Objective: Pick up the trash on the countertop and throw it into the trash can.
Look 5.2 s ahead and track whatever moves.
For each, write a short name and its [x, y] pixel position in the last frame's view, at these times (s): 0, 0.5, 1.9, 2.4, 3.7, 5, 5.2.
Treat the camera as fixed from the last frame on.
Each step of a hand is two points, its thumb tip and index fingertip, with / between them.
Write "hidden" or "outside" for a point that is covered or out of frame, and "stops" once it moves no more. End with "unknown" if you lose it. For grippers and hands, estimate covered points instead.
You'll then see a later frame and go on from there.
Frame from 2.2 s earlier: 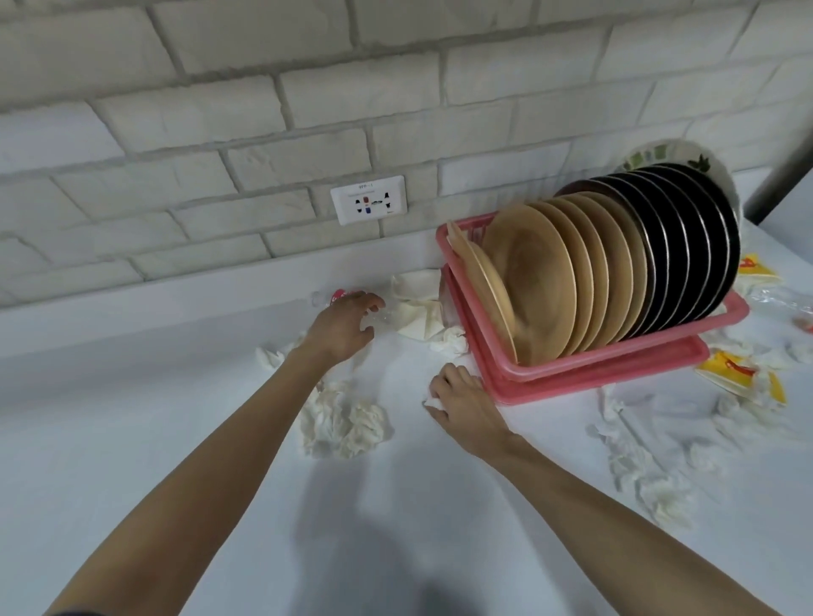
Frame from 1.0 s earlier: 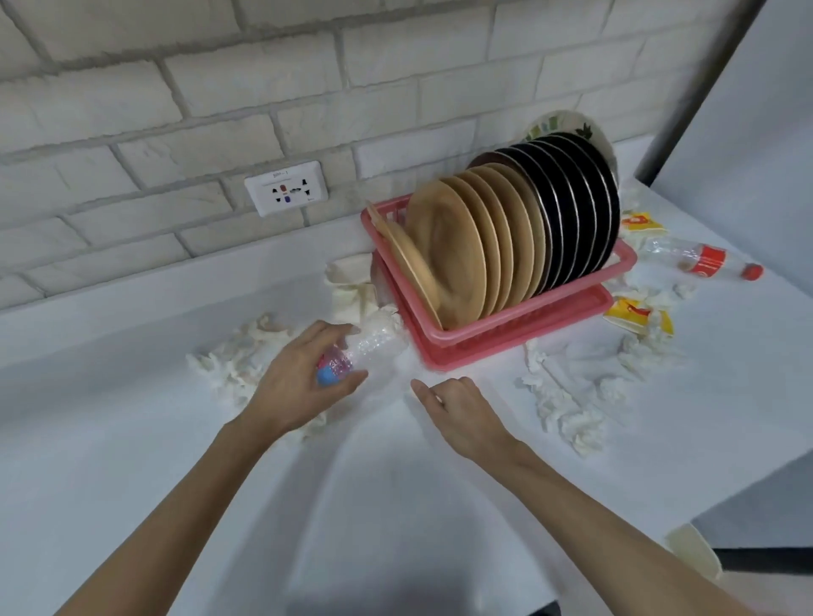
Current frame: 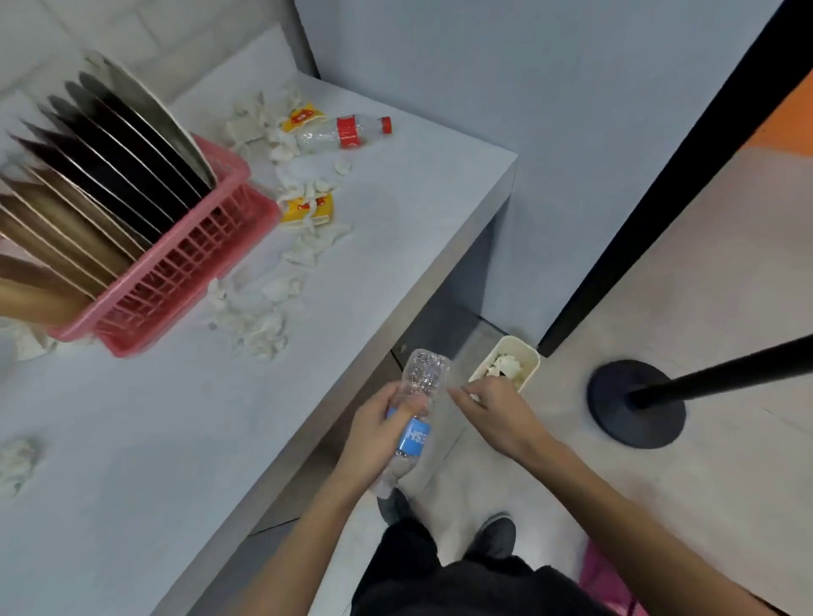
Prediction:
clear plastic bottle with blue label: [412, 425] [485, 376] [505, 375] [499, 370] stops
small white tissue wad: [475, 398] [552, 367] [524, 366] [516, 372] hidden hidden hidden
left hand: [426, 397]/[425, 396] [498, 355]/[493, 358] [511, 374]/[508, 357] [493, 393]/[498, 383] [484, 368]/[492, 356] [2, 615]/[11, 597] outside
right hand: [449, 383]/[478, 417] [536, 357]/[543, 377] [518, 364]/[520, 368] [511, 374]/[512, 370] [509, 359]/[503, 367] [95, 545]/[75, 535] [73, 532]/[57, 480]

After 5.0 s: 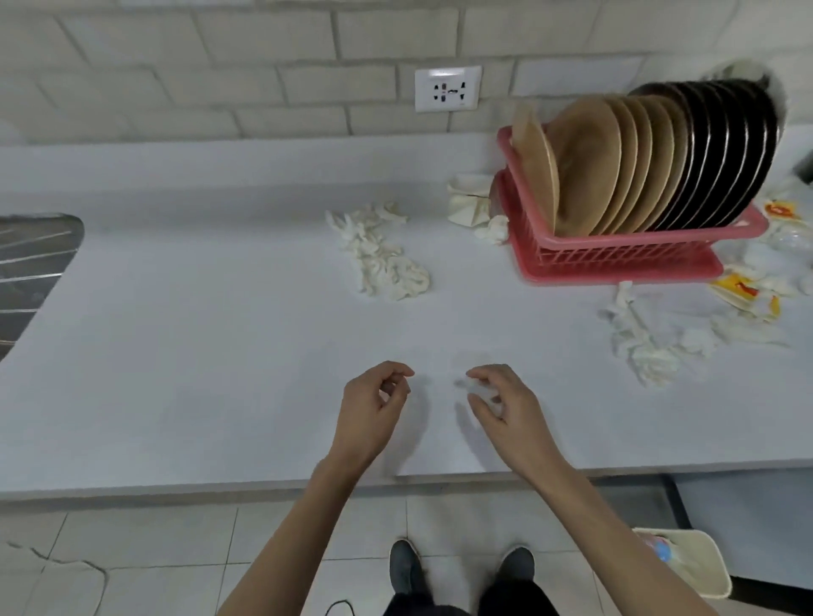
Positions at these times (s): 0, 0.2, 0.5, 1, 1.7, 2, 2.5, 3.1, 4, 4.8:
crumpled white tissue: [377, 276] [377, 276] [377, 276] [364, 287] [341, 294] [341, 298] [341, 304] [445, 340] outside hidden
crumpled white tissue bunch: [410, 278] [410, 278] [410, 278] [430, 279] [386, 268] [414, 271] [467, 338] [571, 409] hidden hidden
left hand: [399, 381]/[414, 377] [356, 349]/[363, 334] [334, 306]/[329, 289] [369, 304]/[364, 280] [340, 286]/[341, 296] [335, 280]/[337, 298] [348, 287]/[348, 303] [449, 337]/[457, 340] outside outside
right hand: [472, 397]/[465, 377] [440, 366]/[456, 324] [399, 302]/[421, 258] [429, 282]/[421, 282] [382, 274]/[385, 266] [413, 267]/[412, 263] [461, 301]/[460, 333] [550, 389]/[569, 430] outside outside

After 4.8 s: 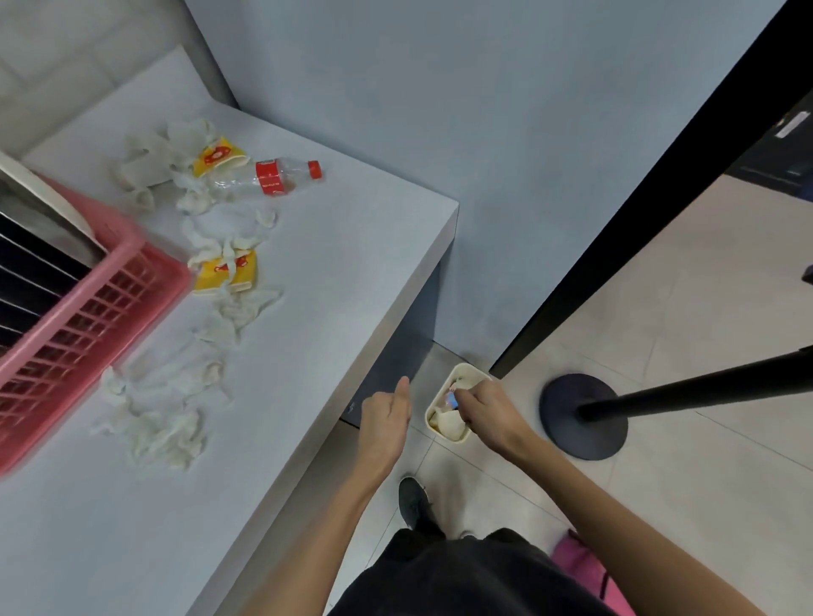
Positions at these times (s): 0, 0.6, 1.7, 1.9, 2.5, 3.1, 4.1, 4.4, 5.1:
crumpled white tissue: hidden hidden [440, 433] [442, 432] [441, 421] [438, 413] hidden hidden hidden
left hand: [403, 378]/[395, 422] [428, 358]/[425, 392] [451, 431]/[450, 428] [451, 433]/[450, 427] [450, 424]/[447, 411] [443, 446]/[448, 437] [454, 507]/[466, 498] [415, 596]/[425, 579] outside
right hand: [460, 395]/[468, 418] [473, 372]/[471, 389] [493, 439]/[490, 443] [491, 445]/[488, 448] [482, 446]/[480, 450] [466, 410]/[468, 395] [491, 492]/[484, 500] [458, 547]/[445, 548] outside

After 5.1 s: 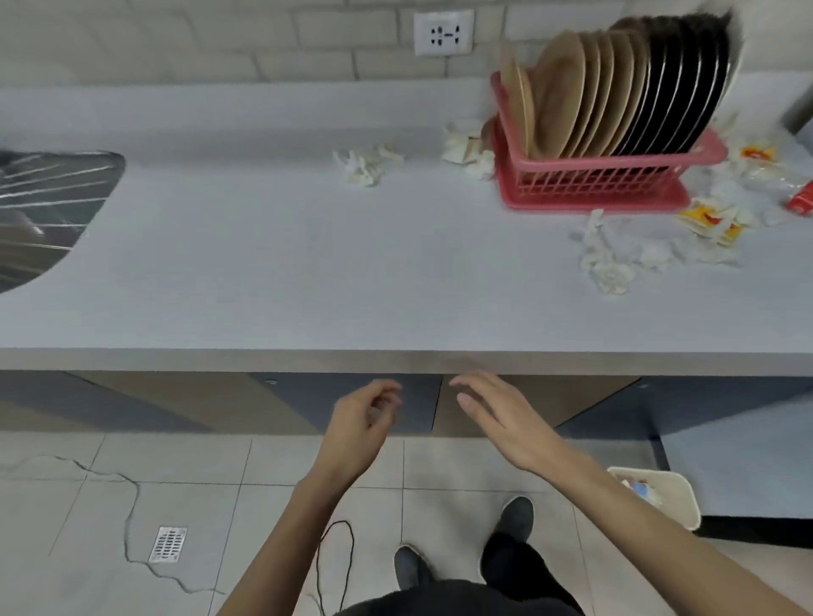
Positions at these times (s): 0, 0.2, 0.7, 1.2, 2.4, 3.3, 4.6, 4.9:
small white tissue piece: hidden hidden hidden [365, 157] [300, 203] [325, 197] [346, 195] [373, 201]
crumpled white tissue strip: [360, 165] [360, 165] [360, 165] [360, 165] [358, 182] [390, 200] [396, 204] [425, 205]
left hand: [393, 402]/[404, 393] [372, 362]/[382, 357] [362, 289]/[363, 267] [361, 212]/[371, 209] [316, 211]/[315, 191] [344, 199]/[346, 185] [359, 182]/[367, 201] [390, 189]/[373, 214]
right hand: [462, 394]/[450, 385] [439, 350]/[429, 350] [427, 275]/[430, 250] [428, 249]/[429, 245] [347, 190]/[360, 171] [386, 188]/[387, 185] [385, 172]/[386, 202] [404, 213]/[405, 205]

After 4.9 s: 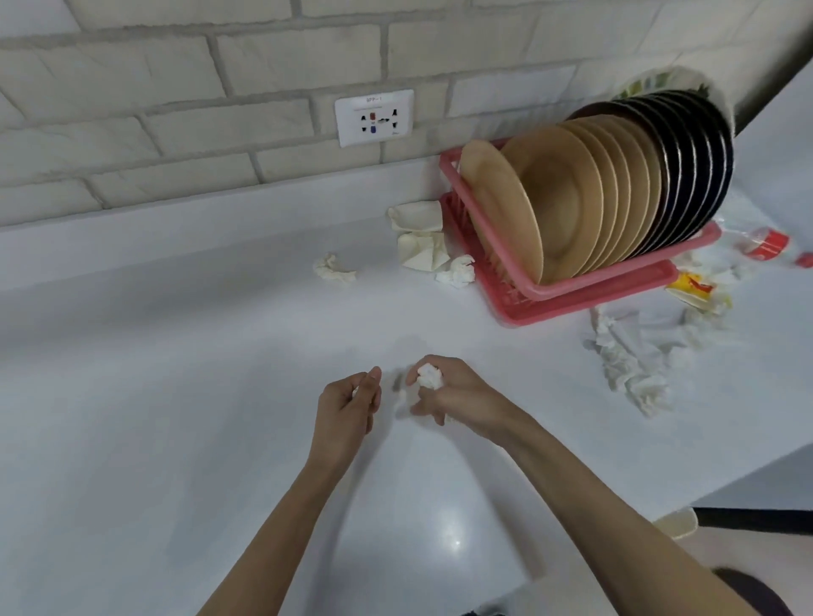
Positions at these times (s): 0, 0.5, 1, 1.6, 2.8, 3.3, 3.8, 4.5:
small white tissue piece: [356, 391] [565, 513] outside hidden [688, 526] [657, 533] [637, 514] [637, 514]
crumpled white tissue strip: [431, 378] [656, 531] outside hidden [729, 559] [702, 526] [668, 497] [666, 504]
left hand: [376, 368]/[362, 412] [585, 461]/[559, 504] outside outside [696, 534]/[695, 539] [662, 546]/[660, 535] [653, 492]/[658, 495] [655, 494]/[662, 502]
right hand: [412, 409]/[409, 393] [620, 489]/[619, 521] outside outside [729, 557]/[718, 551] [693, 524]/[697, 521] [663, 500]/[666, 492] [660, 503]/[660, 497]

